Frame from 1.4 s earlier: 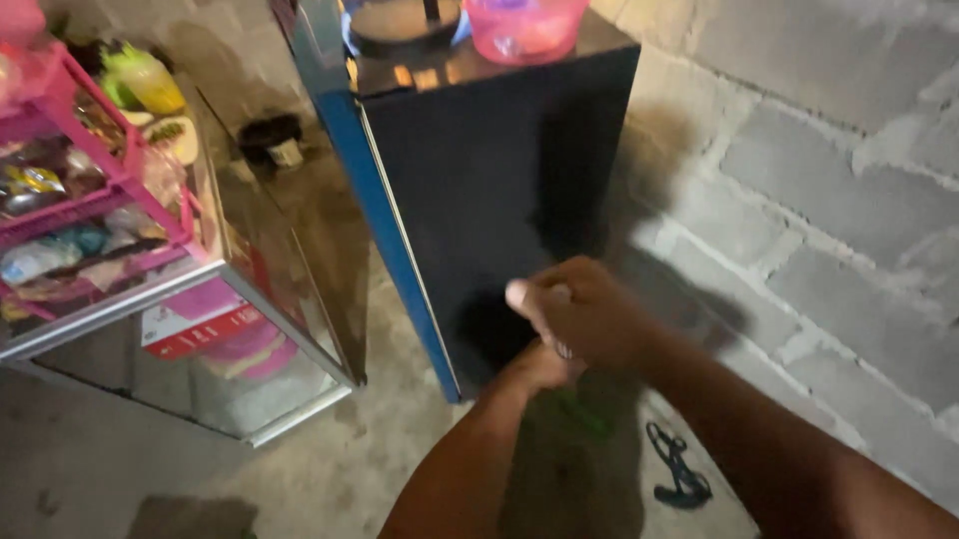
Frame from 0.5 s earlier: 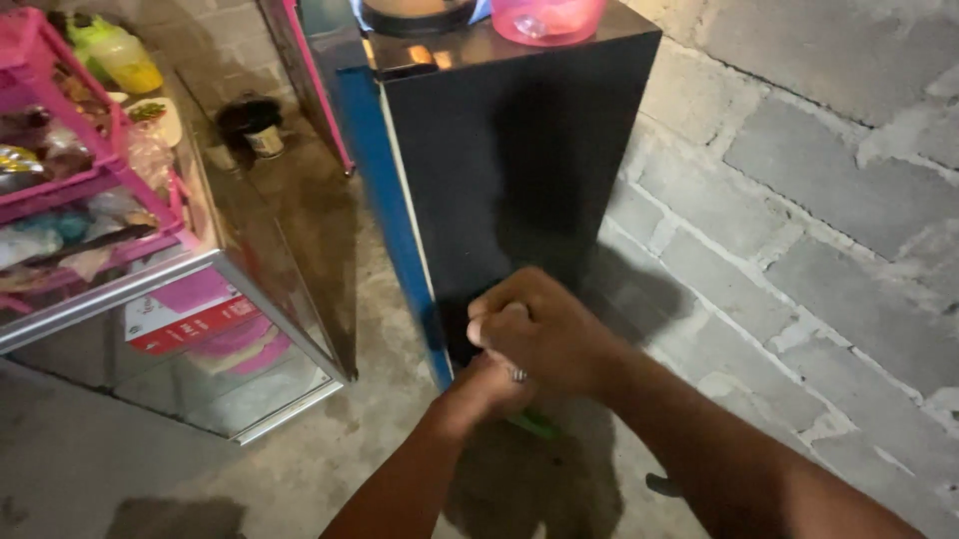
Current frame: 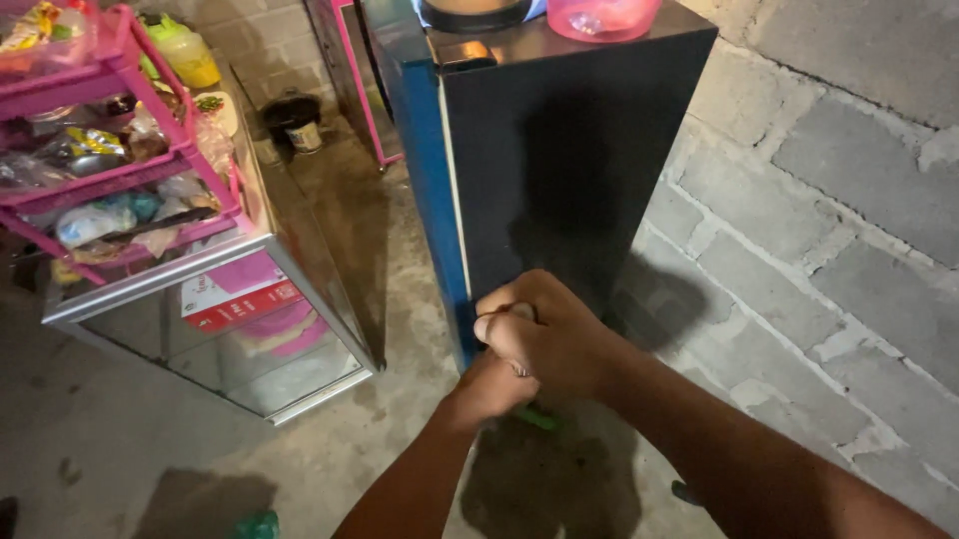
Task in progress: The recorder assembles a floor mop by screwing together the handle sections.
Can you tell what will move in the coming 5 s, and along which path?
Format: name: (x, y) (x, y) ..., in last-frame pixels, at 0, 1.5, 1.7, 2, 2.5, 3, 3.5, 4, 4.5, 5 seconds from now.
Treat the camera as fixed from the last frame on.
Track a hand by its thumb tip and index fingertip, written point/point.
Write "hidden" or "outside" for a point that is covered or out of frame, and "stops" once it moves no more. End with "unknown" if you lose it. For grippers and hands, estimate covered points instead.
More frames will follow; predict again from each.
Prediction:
mop with gray striped handle and green head: (521, 370) (516, 367) (530, 365) (518, 351) (529, 350) (537, 387) (575, 408) (593, 407) (578, 408) (571, 412)
left hand: (545, 368)/(546, 364) (544, 395)/(550, 388) (565, 372)/(552, 353) (546, 371)/(546, 365) (534, 367)/(521, 361) (570, 382)/(552, 374) (603, 410)/(583, 400) (628, 390)/(619, 371) (603, 418)/(581, 410) (597, 363)/(573, 353)
right hand: (499, 329)/(535, 348) (492, 400)/(512, 405) (497, 336)/(504, 346) (506, 380)/(521, 382) (527, 376)/(542, 383) (555, 365)/(573, 376) (577, 368)/(594, 391) (609, 431)/(629, 441) (572, 356)/(584, 378) (542, 295)/(544, 325)

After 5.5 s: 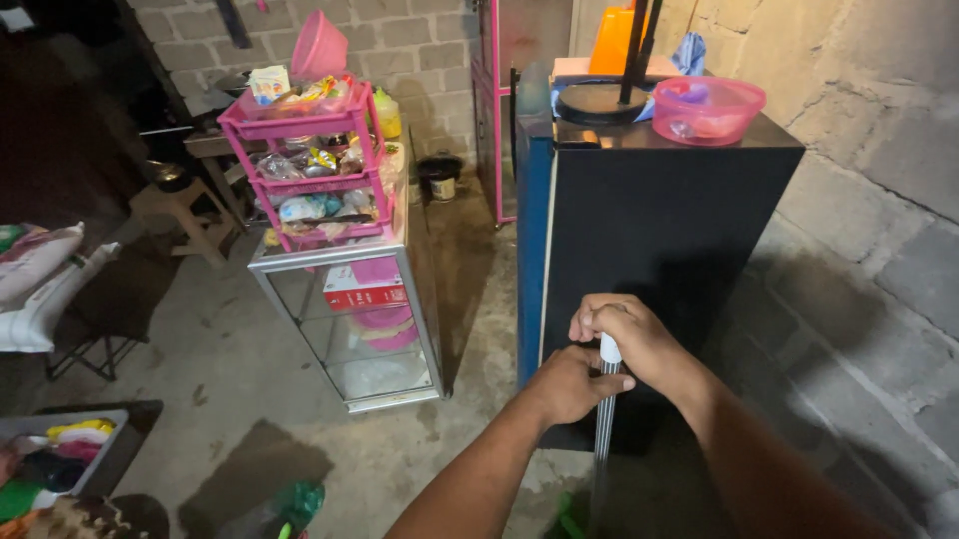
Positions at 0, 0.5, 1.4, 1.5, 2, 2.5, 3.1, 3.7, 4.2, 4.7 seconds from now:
mop with gray striped handle and green head: (605, 419) (568, 423) (555, 428) (554, 429) (556, 427) (568, 414) (529, 388) (726, 413) (712, 378) (663, 411)
left hand: (630, 384)/(614, 384) (585, 386)/(573, 381) (567, 387)/(552, 387) (567, 385)/(552, 385) (572, 384)/(559, 384) (590, 418)/(579, 406) (541, 414)/(539, 414) (748, 408)/(751, 389) (718, 417)/(687, 422) (677, 434)/(649, 440)
right hand: (593, 314)/(587, 339) (543, 322)/(540, 341) (518, 325)/(515, 343) (518, 324)/(516, 343) (524, 325)/(521, 344) (503, 314)/(519, 341) (508, 322)/(519, 343) (695, 342)/(704, 360) (728, 283)/(738, 324) (657, 355)/(677, 379)

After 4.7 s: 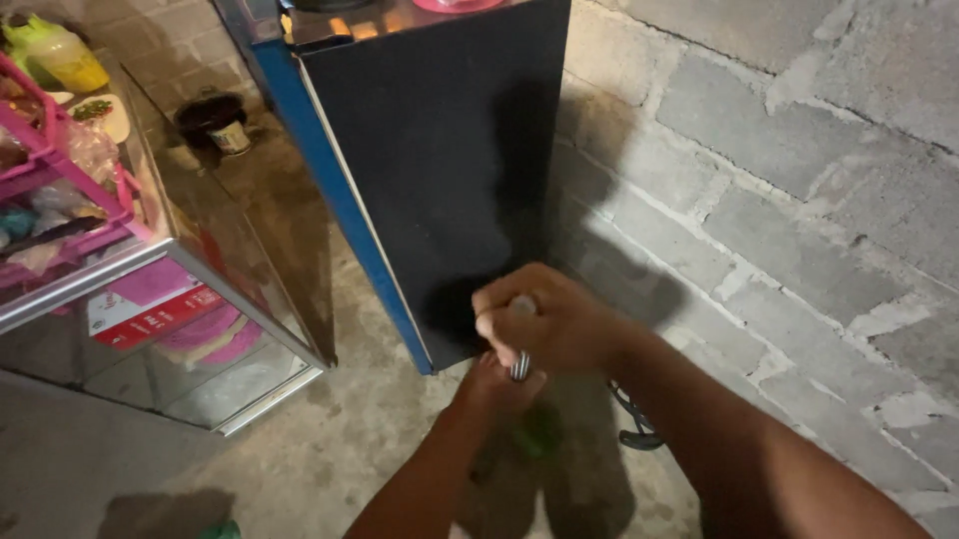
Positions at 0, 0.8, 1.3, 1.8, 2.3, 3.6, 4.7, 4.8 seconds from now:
mop with gray striped handle and green head: (520, 367) (791, 262) (803, 227) (882, 267) (905, 256) outside outside outside
left hand: (543, 371)/(521, 384) (710, 305)/(694, 299) (716, 275)/(714, 270) (785, 319)/(775, 317) (816, 315)/(790, 319) (920, 398)/(887, 394) outside outside/(952, 330)
right hand: (487, 329)/(516, 349) (878, 105)/(853, 175) (876, 167)/(847, 198) (954, 211)/(933, 230) outside outside outside outside

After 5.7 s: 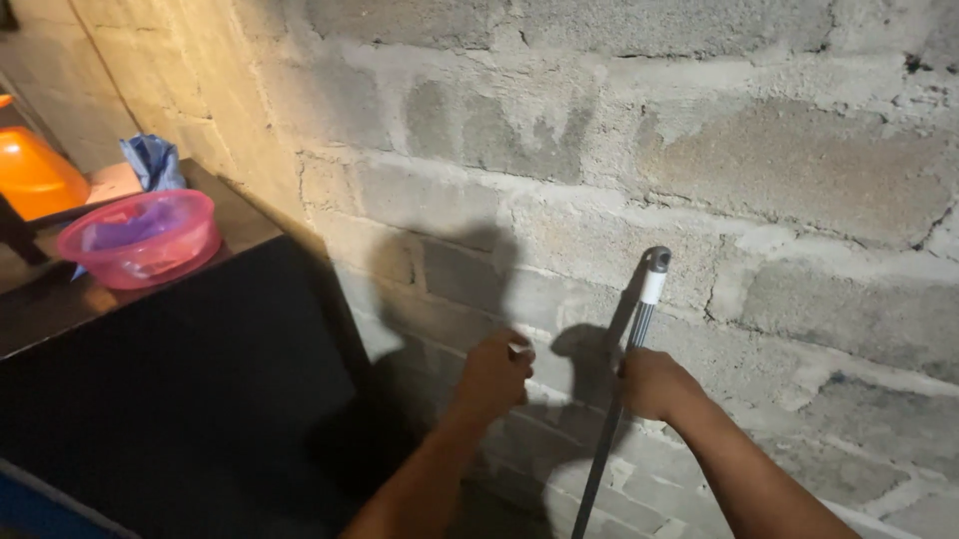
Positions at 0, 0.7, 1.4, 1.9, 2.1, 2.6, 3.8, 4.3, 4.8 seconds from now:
mop with gray striped handle and green head: (611, 419) (630, 375) stops
left hand: (535, 355)/(523, 347) (305, 403)/(300, 404) outside outside outside outside outside outside outside
right hand: (617, 379)/(629, 381) (372, 392)/(391, 379) outside outside outside outside outside/(15, 267) (60, 220)/(101, 227) outside/(19, 211)

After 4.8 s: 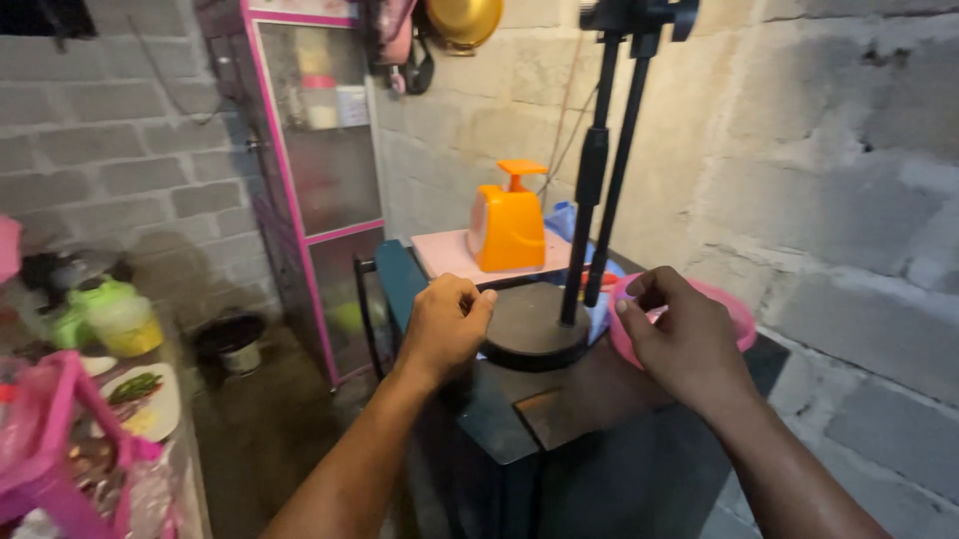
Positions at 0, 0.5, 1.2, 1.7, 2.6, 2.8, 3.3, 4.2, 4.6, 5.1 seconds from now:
mop with gray striped handle and green head: hidden hidden outside outside outside outside outside outside (958, 344) (899, 352)
left hand: (492, 294)/(476, 308) (416, 266)/(408, 267) (492, 249)/(475, 263) (817, 436)/(814, 407) outside outside outside/(957, 388) (923, 355)/(898, 358) (907, 368)/(897, 365) (863, 372)/(846, 366)
right hand: (620, 305)/(637, 296) (506, 313)/(516, 315) (557, 324)/(583, 333) (828, 439)/(856, 418) outside outside outside outside outside (946, 326)/(953, 339)

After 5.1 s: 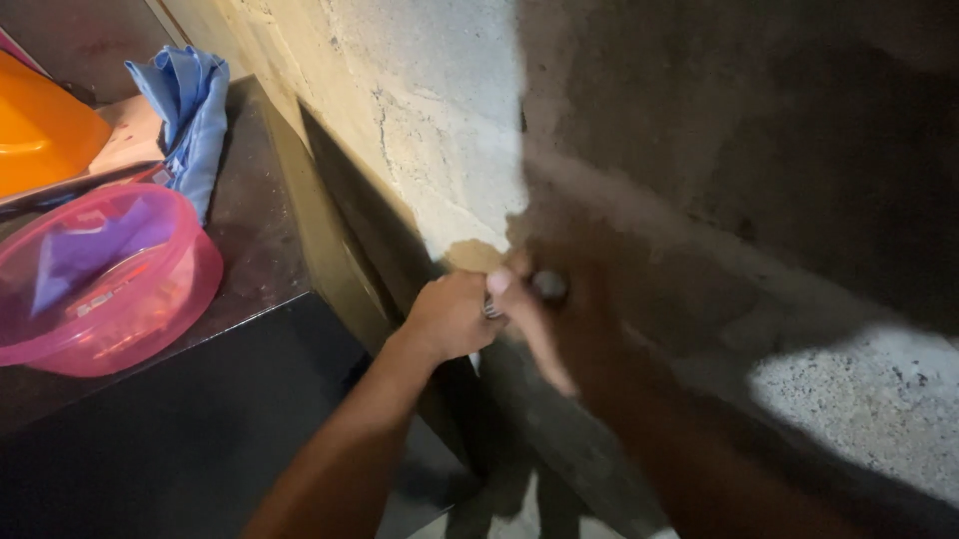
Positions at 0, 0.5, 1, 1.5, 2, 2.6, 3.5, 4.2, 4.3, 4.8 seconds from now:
mop with gray striped handle and green head: (493, 308) (509, 394) (565, 353) (588, 405) (592, 410) (493, 430) (516, 356) (523, 435) (541, 427) (581, 422)
left hand: (505, 322)/(498, 310) (502, 387)/(499, 379) (591, 357)/(586, 348) (560, 419)/(556, 411) (593, 391)/(577, 397) (477, 416)/(474, 383) (542, 355)/(539, 332) (511, 428)/(509, 414) (525, 440)/(526, 414) (601, 420)/(585, 402)
right hand: (499, 283)/(514, 303) (476, 381)/(486, 396) (574, 303)/(582, 323) (546, 417)/(566, 435) (604, 382)/(614, 420) (458, 432)/(463, 438) (513, 314)/(524, 346) (491, 431)/(506, 458) (505, 428)/(523, 457) (599, 376)/(611, 409)

